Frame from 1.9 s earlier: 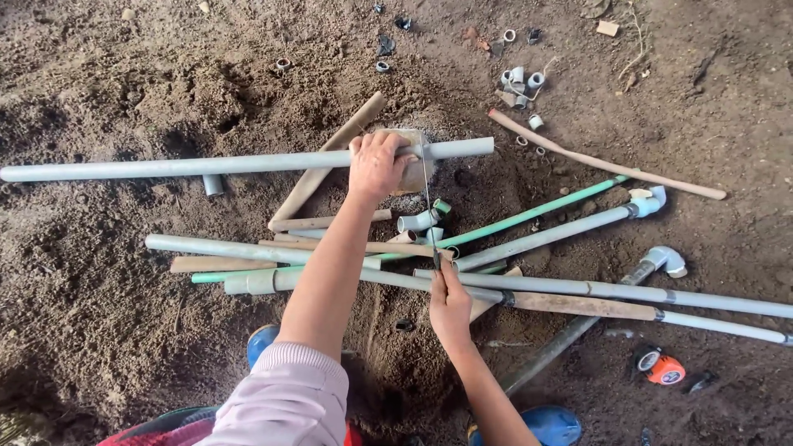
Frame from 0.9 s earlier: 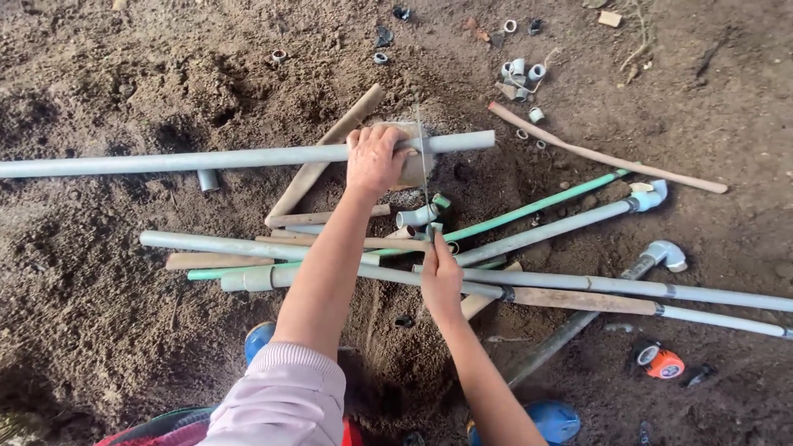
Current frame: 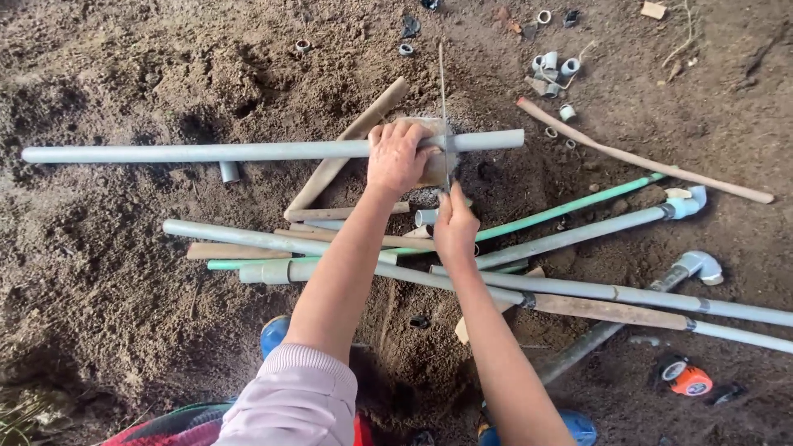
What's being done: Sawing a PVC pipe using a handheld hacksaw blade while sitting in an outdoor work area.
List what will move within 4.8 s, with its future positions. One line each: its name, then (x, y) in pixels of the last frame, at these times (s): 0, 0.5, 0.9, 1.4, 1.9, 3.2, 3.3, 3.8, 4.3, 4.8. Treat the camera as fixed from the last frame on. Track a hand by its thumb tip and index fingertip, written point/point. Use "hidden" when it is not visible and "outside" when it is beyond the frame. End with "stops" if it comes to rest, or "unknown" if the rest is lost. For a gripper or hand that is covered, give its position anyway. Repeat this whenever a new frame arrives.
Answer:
hacksaw blade: (445, 118) (448, 204) (443, 108) (446, 181) (446, 154) (442, 112) (440, 109) (448, 196) (440, 112) (445, 153)
right hand: (441, 199)/(450, 182) (446, 274)/(456, 258) (443, 184)/(453, 171) (444, 257)/(452, 237) (445, 230)/(451, 214) (445, 188)/(453, 174) (443, 188)/(452, 173) (444, 270)/(455, 254) (443, 188)/(453, 174) (440, 231)/(449, 215)

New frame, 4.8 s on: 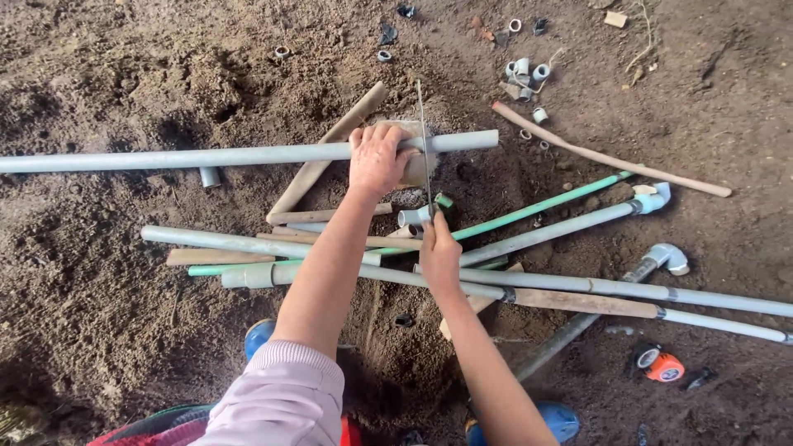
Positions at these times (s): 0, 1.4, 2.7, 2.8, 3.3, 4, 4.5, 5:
hacksaw blade: (425, 151) (423, 158) (423, 164) (426, 188) (420, 131) (428, 193) (435, 204) (437, 213)
long gray PVC pipe: (245, 156) (245, 159) (244, 157) (243, 158) (248, 156) (237, 155) (277, 158) (277, 158)
left hand: (416, 155)/(408, 139) (415, 153)/(406, 138) (414, 155)/(405, 139) (414, 155)/(405, 140) (414, 155)/(405, 138) (413, 155)/(406, 139) (349, 109)/(332, 90) (242, 333)/(231, 268)
right hand: (423, 226)/(431, 211) (423, 228)/(432, 212) (429, 241)/(430, 223) (432, 259)/(433, 240) (428, 203)/(432, 189) (436, 267)/(436, 245) (440, 266)/(443, 247) (442, 268)/(442, 248)

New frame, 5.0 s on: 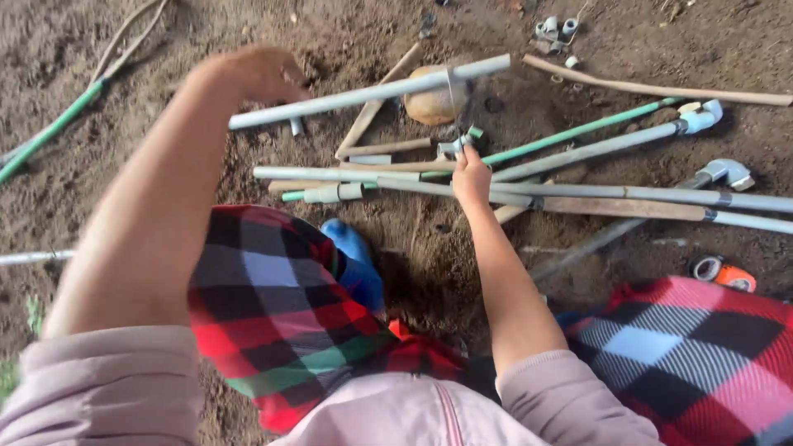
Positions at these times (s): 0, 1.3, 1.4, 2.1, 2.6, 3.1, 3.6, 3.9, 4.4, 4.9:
hacksaw blade: (455, 109) (458, 97) (457, 94) (454, 99) (446, 67) (449, 66) (452, 88) (439, 30) (454, 108) (458, 120)
long gray PVC pipe: (347, 99) (347, 99) (347, 99) (323, 99) stops
left hand: (306, 97)/(302, 75) (433, 89)/(422, 94) (431, 81)/(427, 84) (443, 71)/(430, 70) stops
right hand: (463, 153)/(465, 145) (463, 143)/(467, 143) (463, 144)/(467, 143) (462, 144)/(466, 140) (455, 115)/(459, 112) (455, 119)/(461, 110) (460, 140)/(465, 134) (447, 86)/(452, 78) (460, 163)/(467, 152) (463, 177)/(468, 165)

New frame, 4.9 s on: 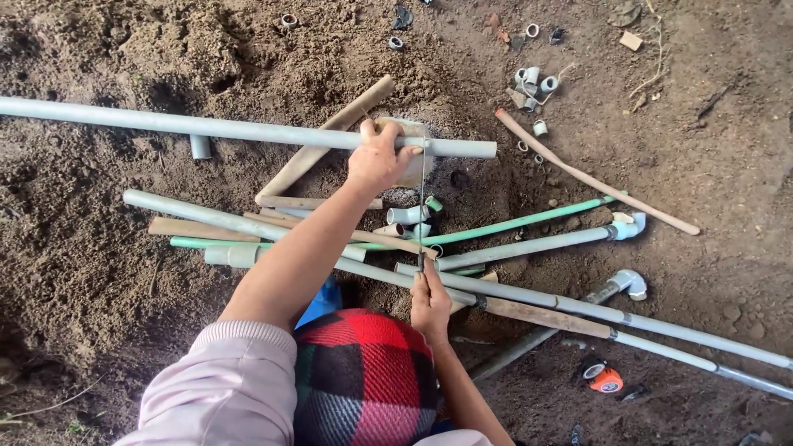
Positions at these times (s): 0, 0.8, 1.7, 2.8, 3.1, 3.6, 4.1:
hacksaw blade: (423, 203) (427, 111) (427, 142) (426, 176) (426, 108) (424, 204) (425, 133)
right hand: (417, 278)/(424, 261) (423, 188)/(429, 173) (426, 215)/(428, 206) (426, 245)/(425, 234) (425, 184)/(426, 175) (421, 275)/(427, 265) (427, 205)/(428, 201)

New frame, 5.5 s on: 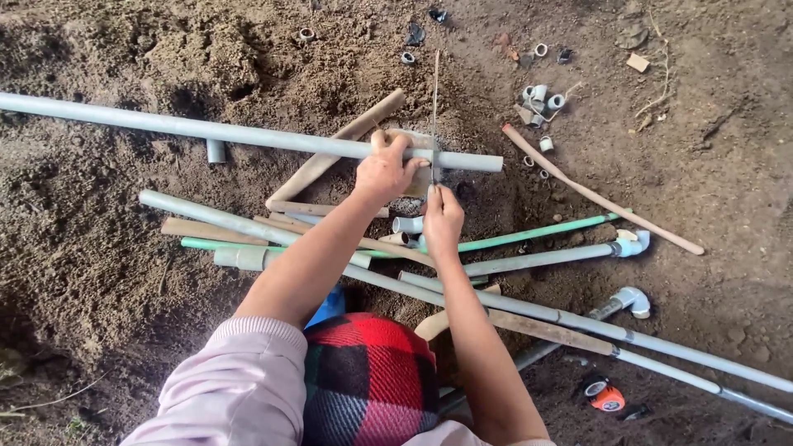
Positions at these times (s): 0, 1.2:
hacksaw blade: (435, 121) (429, 210)
right hand: (434, 187)/(427, 189) (423, 283)/(420, 277)

